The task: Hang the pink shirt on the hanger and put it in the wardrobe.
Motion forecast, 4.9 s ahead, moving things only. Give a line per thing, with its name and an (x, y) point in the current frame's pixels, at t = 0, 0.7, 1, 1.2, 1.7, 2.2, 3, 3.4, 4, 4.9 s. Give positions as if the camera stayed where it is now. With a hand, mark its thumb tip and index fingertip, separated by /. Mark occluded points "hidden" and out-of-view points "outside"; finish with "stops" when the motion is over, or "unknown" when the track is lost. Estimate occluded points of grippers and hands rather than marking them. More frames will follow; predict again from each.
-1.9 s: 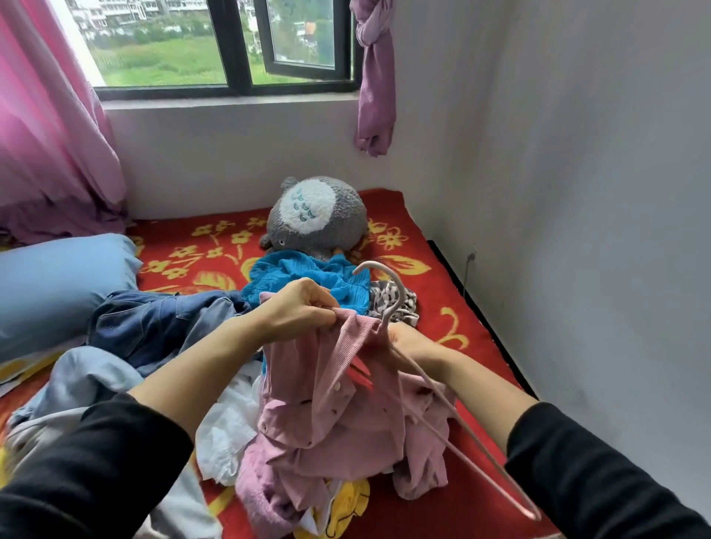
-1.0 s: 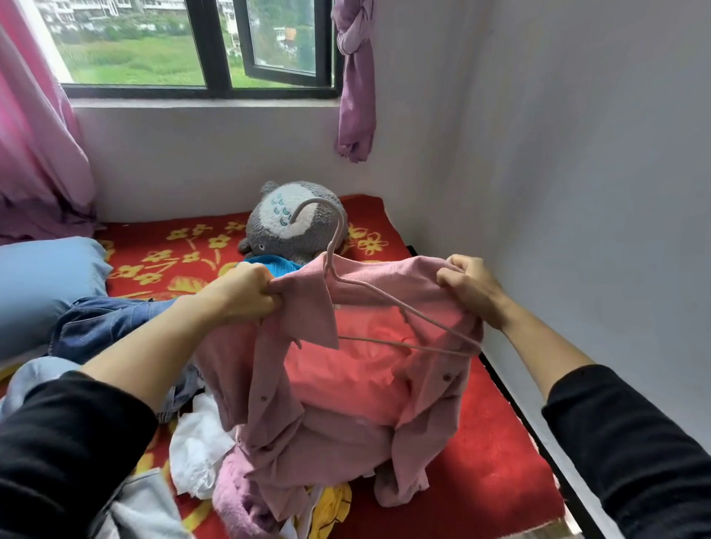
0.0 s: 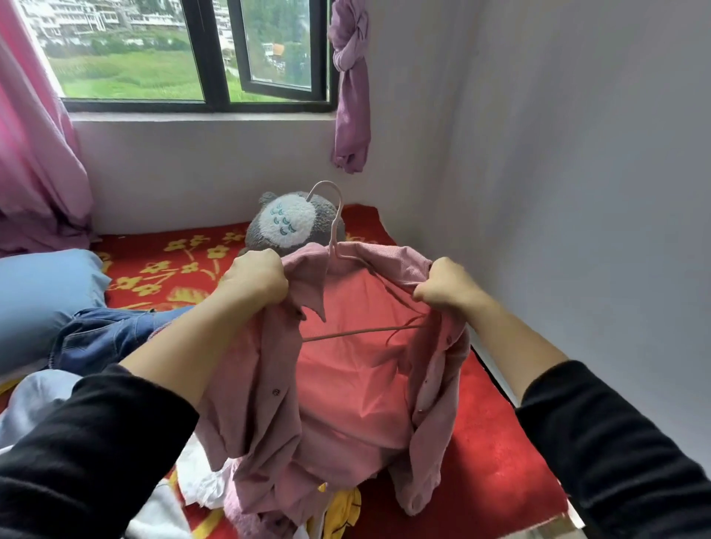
pink button-up shirt: (339, 378) (326, 395) (321, 398) (283, 452) outside hidden hidden hidden hidden hidden
pink hanger: (334, 255) (326, 246) (274, 145) (141, 80) hidden hidden hidden hidden hidden hidden
left hand: (268, 280)/(265, 273) (250, 292)/(259, 295) (152, 248)/(115, 176) outside unknown
right hand: (420, 293)/(425, 288) (400, 284)/(406, 264) (424, 267)/(380, 255) (411, 181)/(438, 112) unknown

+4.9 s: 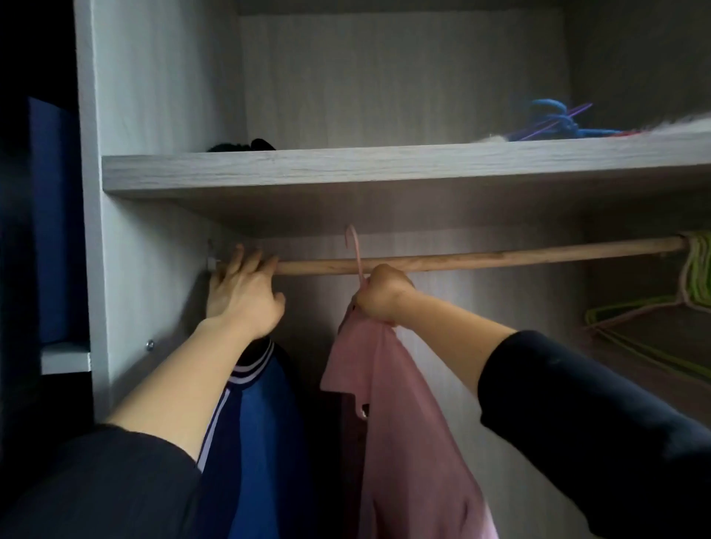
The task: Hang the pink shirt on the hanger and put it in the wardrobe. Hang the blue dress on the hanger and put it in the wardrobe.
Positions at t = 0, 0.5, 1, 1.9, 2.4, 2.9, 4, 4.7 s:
pink button-up shirt: (400, 433) (311, 434) (295, 471) (379, 370) (379, 370) (379, 370) hidden hidden
pink hanger: (362, 283) (298, 310) hidden hidden hidden hidden hidden hidden
pink hanger: hidden hidden hidden (684, 302) (659, 280) (678, 352) hidden hidden
left hand: (280, 290)/(273, 247) (263, 267)/(272, 249) (294, 270)/(284, 251) (528, 263)/(524, 247) (530, 258)/(526, 243) (560, 345)/(547, 304) unknown
right hand: (354, 294)/(361, 291) (295, 322)/(299, 328) (355, 332)/(363, 341) outside/(694, 296) (679, 291)/(682, 296) (677, 346)/(687, 372) unknown

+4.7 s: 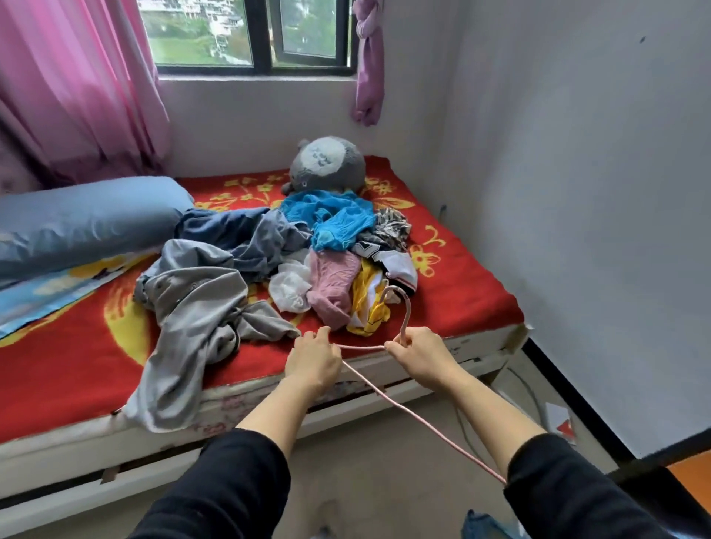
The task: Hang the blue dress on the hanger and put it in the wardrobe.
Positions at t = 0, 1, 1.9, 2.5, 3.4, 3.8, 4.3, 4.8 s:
pink hanger: (400, 345) (407, 214) (374, 214) (354, 231) (367, 110) (392, 15) (402, 46) (413, 69)
blue dress: (330, 217) (330, 217) (343, 207) (347, 216) (332, 178) (334, 133) (344, 161) (352, 177)
left hand: (332, 342)/(325, 325) (357, 238)/(349, 239) (372, 235)/(373, 233) (374, 254)/(359, 254) (304, 124)/(303, 124) (315, 5)/outside (314, 23)/(302, 44) (323, 56)/(321, 60)
right hand: (385, 341)/(396, 356) (403, 217)/(411, 216) (361, 216)/(373, 219) (351, 238)/(353, 232) (366, 111)/(364, 112) (392, 6)/(390, 12) (396, 44)/(392, 45) (399, 82)/(392, 77)

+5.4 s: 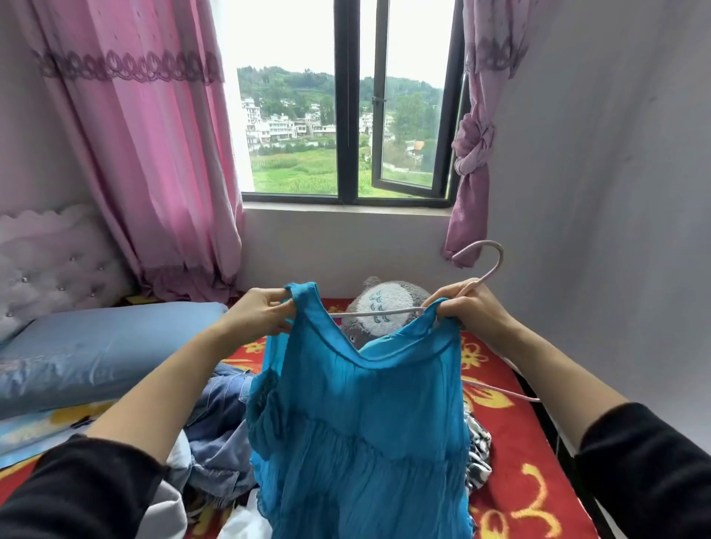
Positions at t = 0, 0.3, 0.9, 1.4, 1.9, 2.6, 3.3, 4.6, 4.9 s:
pink hanger: (462, 296) (413, 301) (357, 282) (324, 302) (329, 293) (173, 176) hidden hidden hidden
blue dress: (364, 433) (369, 452) (366, 455) (371, 455) (364, 453) (271, 419) hidden hidden hidden
left hand: (306, 295)/(313, 301) (323, 315)/(326, 313) (318, 312)/(315, 328) (283, 335)/(276, 354) (287, 318)/(277, 348) (73, 248)/(90, 251) unknown
right hand: (441, 318)/(421, 318) (395, 317)/(384, 314) (456, 342)/(452, 336) (474, 335)/(467, 330) (396, 310)/(394, 307) (277, 214)/(280, 205) unknown

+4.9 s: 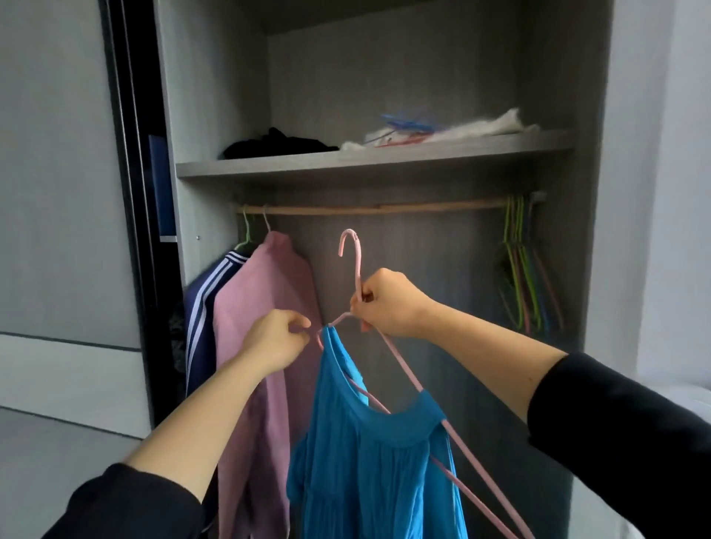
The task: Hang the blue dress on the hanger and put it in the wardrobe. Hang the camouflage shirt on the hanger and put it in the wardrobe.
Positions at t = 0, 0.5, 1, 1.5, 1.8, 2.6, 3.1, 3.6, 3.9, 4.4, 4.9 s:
pink hanger: (360, 306) (323, 246) (303, 228) (299, 242) (299, 246) hidden hidden hidden hidden hidden hidden
blue dress: (375, 467) (298, 311) (284, 275) (283, 288) (283, 287) (327, 253) (327, 253) (327, 253) hidden hidden hidden
green hanger: (507, 244) (507, 244) hidden hidden hidden (506, 237) (489, 232) (467, 254) (503, 324) outside hidden
left hand: (303, 333)/(308, 323) (291, 255)/(292, 237) (278, 217)/(282, 201) (278, 217)/(282, 201) (290, 211)/(291, 203) (424, 207)/(431, 197) (424, 211)/(430, 200) (426, 225)/(425, 205) (455, 286)/(464, 274) (641, 485)/(692, 492) unknown
right hand: (359, 303)/(362, 320) (320, 245)/(318, 247) (307, 229)/(300, 226) (302, 245)/(295, 241) (318, 240)/(321, 238) (492, 247)/(498, 231) (483, 235)/(489, 234) (454, 249)/(455, 262) (476, 314)/(471, 326) outside unknown

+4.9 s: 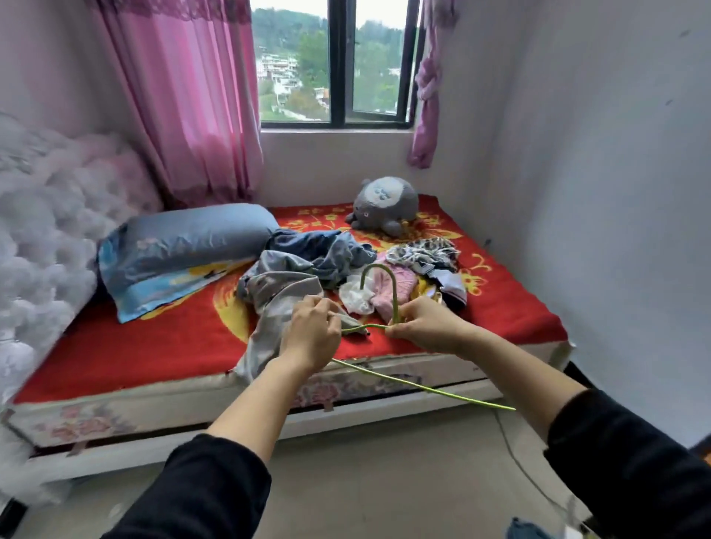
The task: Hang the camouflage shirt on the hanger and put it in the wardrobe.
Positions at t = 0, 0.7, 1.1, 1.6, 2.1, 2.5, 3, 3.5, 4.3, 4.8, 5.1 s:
green hanger: (394, 327) (434, 273) (453, 256) (460, 240) (475, 263) (470, 261) (458, 259) (465, 265) (468, 207) (489, 175) (498, 136)
camouflage shirt: (422, 253) (422, 253) (422, 253) (422, 253) (422, 253) (431, 248) (423, 269) (420, 273) (440, 245) (449, 212) (435, 176)
left hand: (333, 312)/(336, 309) (383, 275)/(383, 279) (404, 263)/(404, 266) (422, 248)/(417, 249) (440, 262)/(440, 256) (443, 252)/(437, 254) (405, 271)/(404, 272) (420, 277)/(421, 278) (449, 232)/(438, 221) (449, 160)/(453, 164) (424, 115)/(431, 115)
right hand: (384, 330)/(395, 339) (427, 273)/(437, 282) (446, 255)/(456, 259) (459, 237)/(460, 241) (473, 262)/(474, 264) (467, 257)/(466, 263) (455, 259)/(455, 262) (462, 265)/(463, 269) (464, 215)/(471, 207) (485, 184)/(490, 179) (494, 140)/(492, 141)

